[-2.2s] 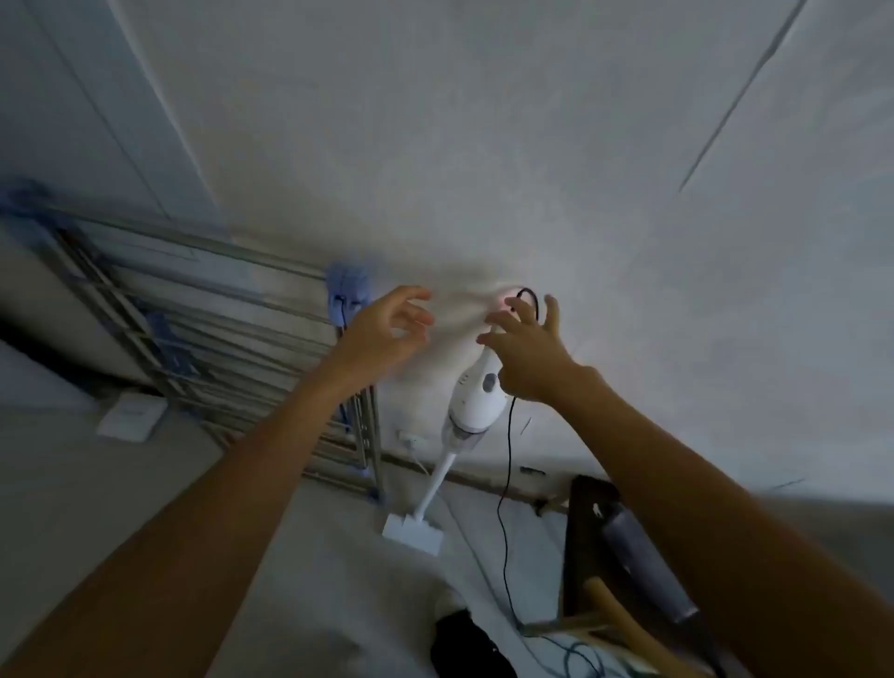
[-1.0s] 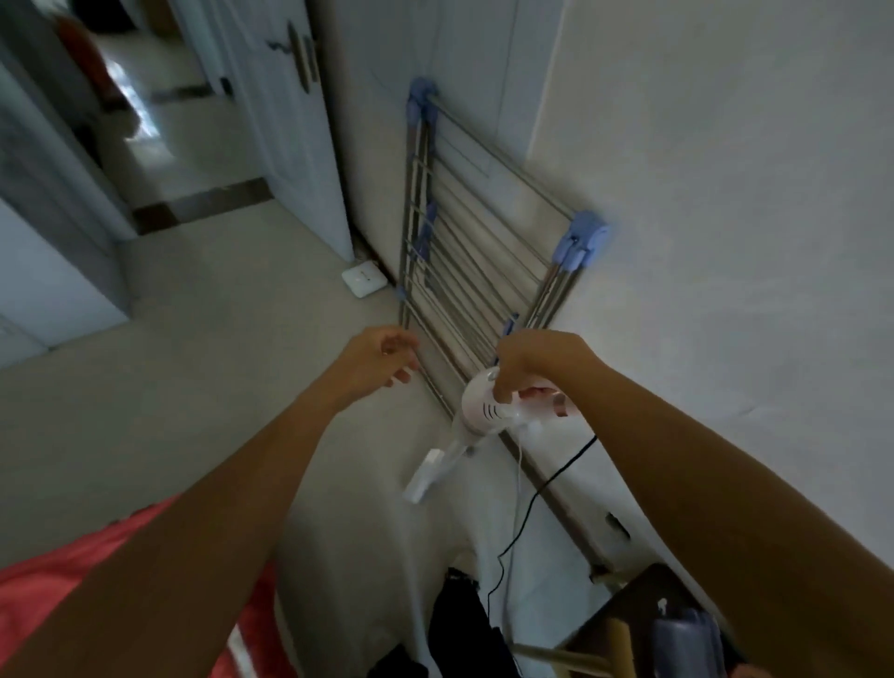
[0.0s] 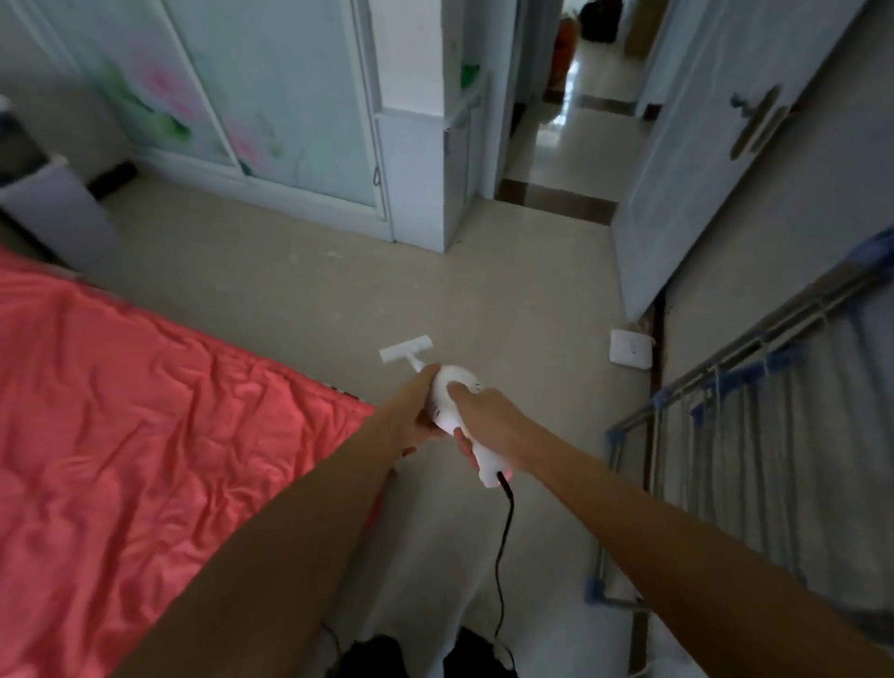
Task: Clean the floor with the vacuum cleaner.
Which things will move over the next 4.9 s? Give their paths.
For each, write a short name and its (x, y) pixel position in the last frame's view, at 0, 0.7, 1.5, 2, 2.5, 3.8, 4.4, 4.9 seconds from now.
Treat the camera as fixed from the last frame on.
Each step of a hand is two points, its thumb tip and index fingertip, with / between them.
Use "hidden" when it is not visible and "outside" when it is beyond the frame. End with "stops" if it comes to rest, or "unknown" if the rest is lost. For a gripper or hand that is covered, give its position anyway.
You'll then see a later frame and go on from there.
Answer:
white corded stick vacuum cleaner: (450, 396) (419, 311) (461, 278) (451, 262) (421, 243) (369, 177) (345, 160) (376, 168)
left hand: (444, 369)/(453, 392) (409, 307)/(419, 326) (448, 290)/(454, 297) (437, 268)/(445, 277) (409, 247)/(413, 252) (362, 184)/(365, 189) (339, 171)/(342, 174) (369, 183)/(371, 186)
right hand: (452, 390)/(454, 419) (423, 302)/(427, 325) (464, 276)/(464, 292) (453, 249)/(453, 277) (428, 235)/(429, 257) (371, 173)/(372, 190) (350, 153)/(355, 174) (380, 159)/(383, 179)

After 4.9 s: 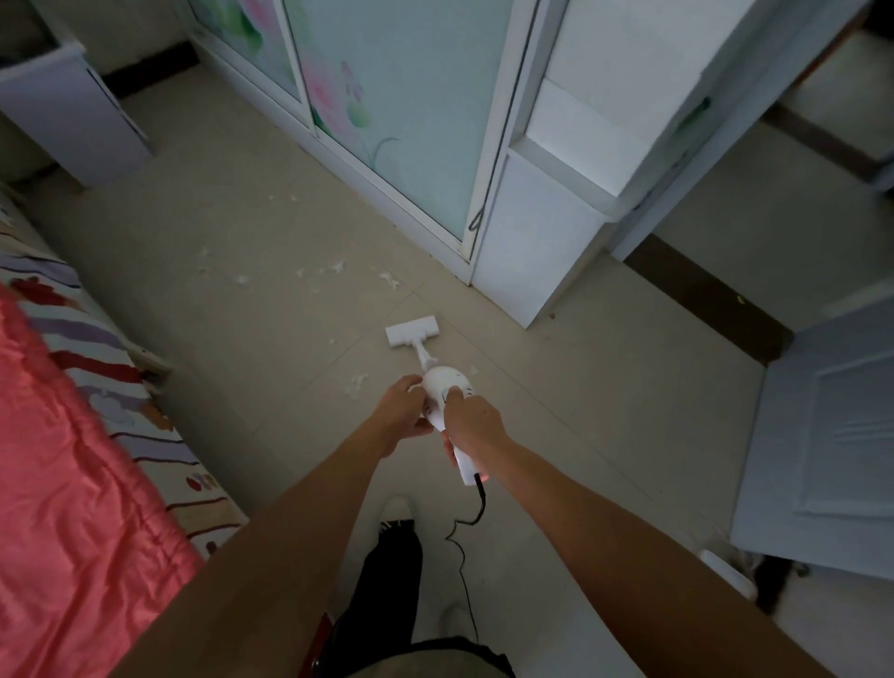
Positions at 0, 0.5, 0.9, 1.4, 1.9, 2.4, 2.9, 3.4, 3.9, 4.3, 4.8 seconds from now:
white corded stick vacuum cleaner: (443, 386) (534, 483) (546, 548) (522, 669) outside outside (401, 651) (358, 538) (298, 454) (305, 423) (358, 412)
left hand: (422, 402)/(428, 385) (510, 492)/(515, 471) (520, 559)/(529, 533) (491, 677)/(503, 638) outside outside (374, 650)/(395, 646) (336, 543)/(350, 530) (278, 465)/(288, 455) (292, 440)/(310, 432) (341, 424)/(357, 421)
right hand: (455, 392)/(449, 417) (558, 493)/(540, 523) (563, 566)/(544, 586) outside outside outside outside (366, 562)/(365, 604) (302, 469)/(307, 508) (310, 421)/(318, 463) (364, 427)/(366, 456)

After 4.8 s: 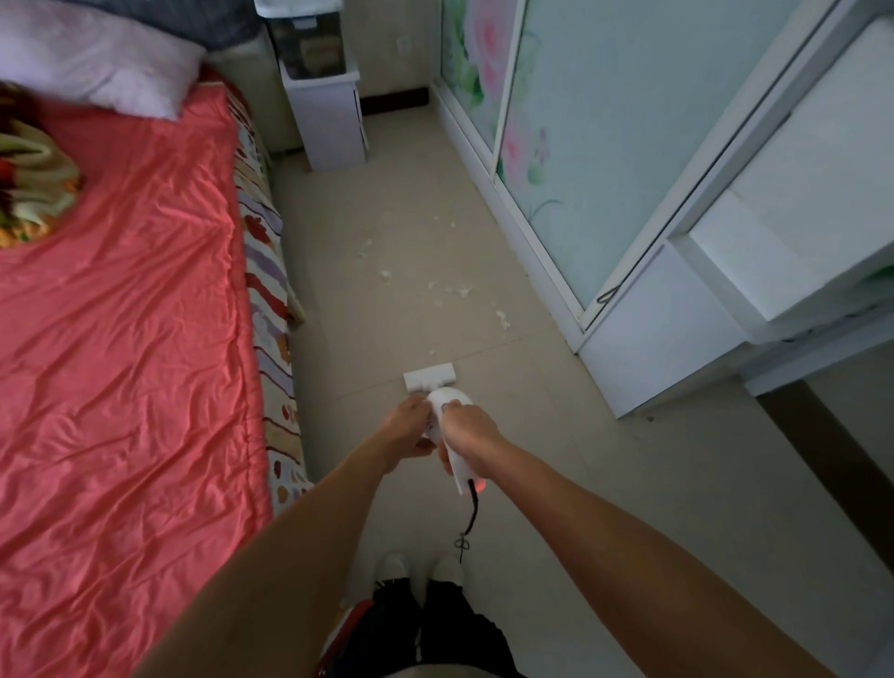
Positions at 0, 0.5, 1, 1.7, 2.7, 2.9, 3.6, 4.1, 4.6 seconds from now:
white corded stick vacuum cleaner: (447, 404) (431, 380) (380, 311) (360, 224) (337, 145) (325, 133) (301, 99) (317, 86) (342, 72)
left hand: (429, 408)/(441, 413) (415, 386)/(428, 392) (368, 320)/(379, 325) (349, 230)/(359, 240) (326, 151)/(329, 158) (315, 140)/(318, 147) (292, 106)/(300, 115) (308, 91)/(316, 101) (334, 78)/(343, 88)
right hand: (448, 417)/(441, 439) (438, 379)/(430, 415) (381, 309)/(375, 340) (362, 218)/(357, 244) (337, 130)/(335, 158) (323, 119)/(322, 146) (296, 81)/(296, 109) (314, 70)/(315, 96) (343, 58)/(344, 84)

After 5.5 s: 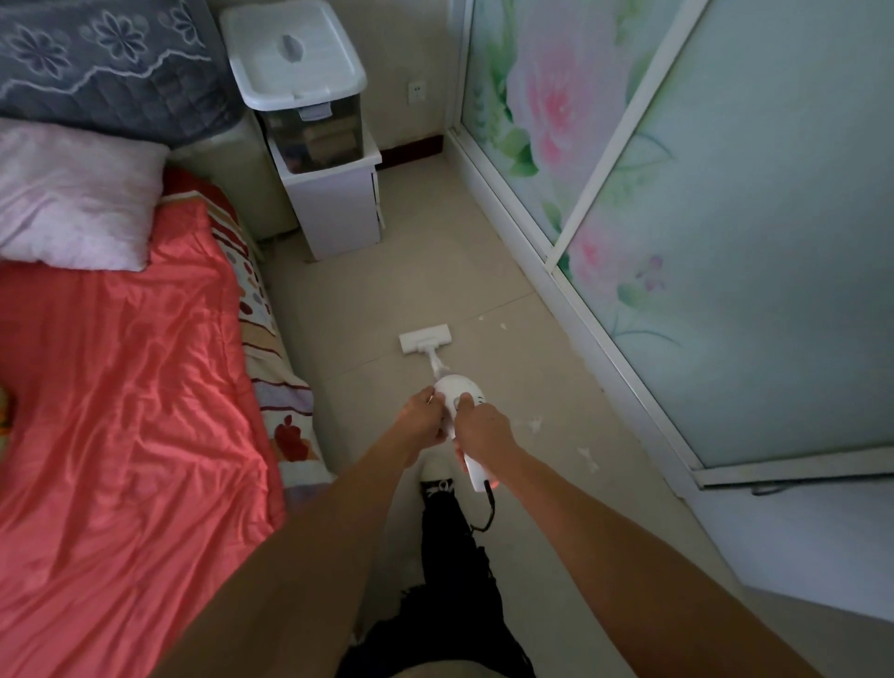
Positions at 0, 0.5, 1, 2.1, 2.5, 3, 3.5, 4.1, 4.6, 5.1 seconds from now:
white corded stick vacuum cleaner: (457, 393) (496, 431) (525, 364) (543, 268) (544, 289) (531, 397) (547, 494) (654, 671) outside outside
left hand: (438, 396)/(450, 398) (475, 428)/(482, 427) (503, 360)/(506, 361) (522, 270)/(523, 270) (525, 287)/(524, 290) (512, 395)/(512, 390) (525, 489)/(525, 479) (622, 662)/(609, 640) outside outside
right hand: (465, 412)/(481, 398) (503, 443)/(489, 467) (535, 367)/(522, 385) (551, 262)/(541, 292) (557, 285)/(540, 311) (544, 402)/(530, 425) (566, 508)/(549, 529) outside outside outside

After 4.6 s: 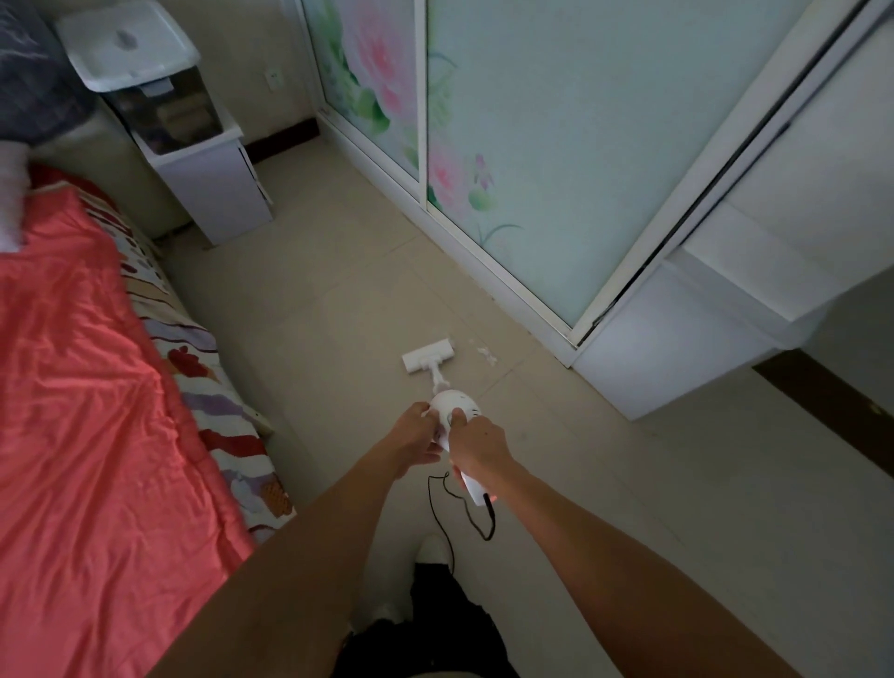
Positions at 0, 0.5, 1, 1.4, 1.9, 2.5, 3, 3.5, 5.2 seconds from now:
white corded stick vacuum cleaner: (453, 410) (440, 470) (402, 466) (374, 370) (348, 318) (314, 285) (388, 313) (469, 370) (518, 406)
left hand: (434, 411)/(440, 413) (420, 472)/(427, 467) (382, 469)/(389, 462) (356, 377)/(362, 377) (333, 326)/(338, 327) (302, 293)/(306, 296) (373, 320)/(381, 322) (453, 372)/(457, 373) (501, 404)/(498, 400)
right hand: (460, 415)/(458, 439) (443, 485)/(440, 507) (403, 478)/(407, 497) (380, 383)/(393, 364) (349, 331)/(362, 315) (315, 280)/(323, 305) (388, 307)/(390, 336) (478, 371)/(473, 397) (530, 413)/(519, 432)

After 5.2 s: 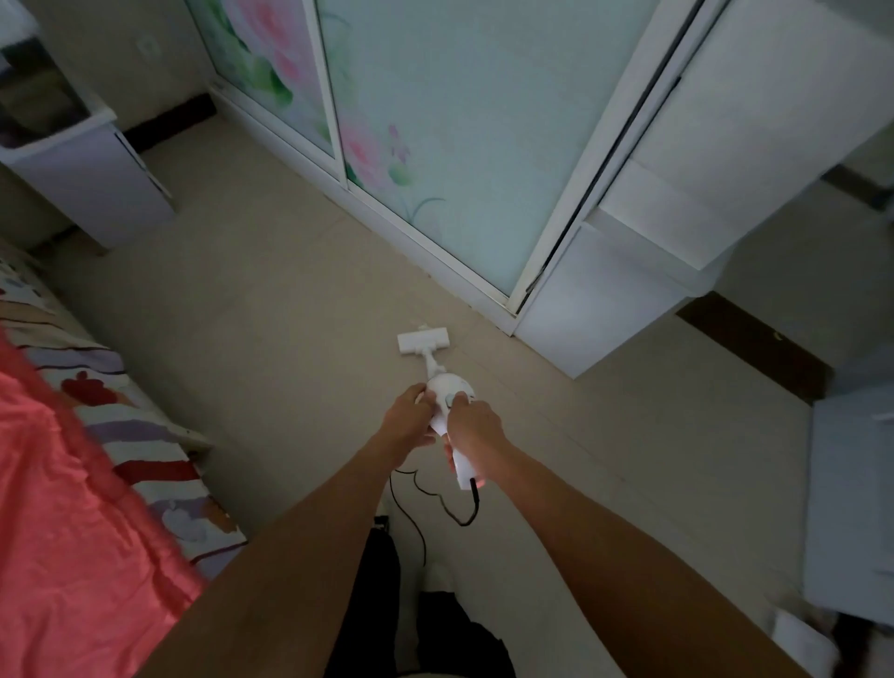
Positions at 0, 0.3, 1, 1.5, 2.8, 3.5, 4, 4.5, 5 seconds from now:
white corded stick vacuum cleaner: (448, 393) (427, 354) (398, 301) (396, 293) (434, 329) (429, 304) (487, 379) (522, 481) (566, 593)
left hand: (431, 393)/(430, 388) (412, 356)/(412, 353) (380, 307)/(384, 304) (380, 293)/(385, 294) (415, 338)/(414, 331) (412, 307)/(412, 305) (467, 388)/(465, 380) (500, 485)/(502, 472) (540, 591)/(543, 576)
right hand: (458, 400)/(452, 420) (434, 354)/(428, 379) (388, 319)/(429, 305) (405, 292)/(401, 316) (437, 336)/(438, 358) (431, 313)/(441, 314) (498, 385)/(489, 407) (542, 502)/(530, 515) (594, 625)/(576, 638)

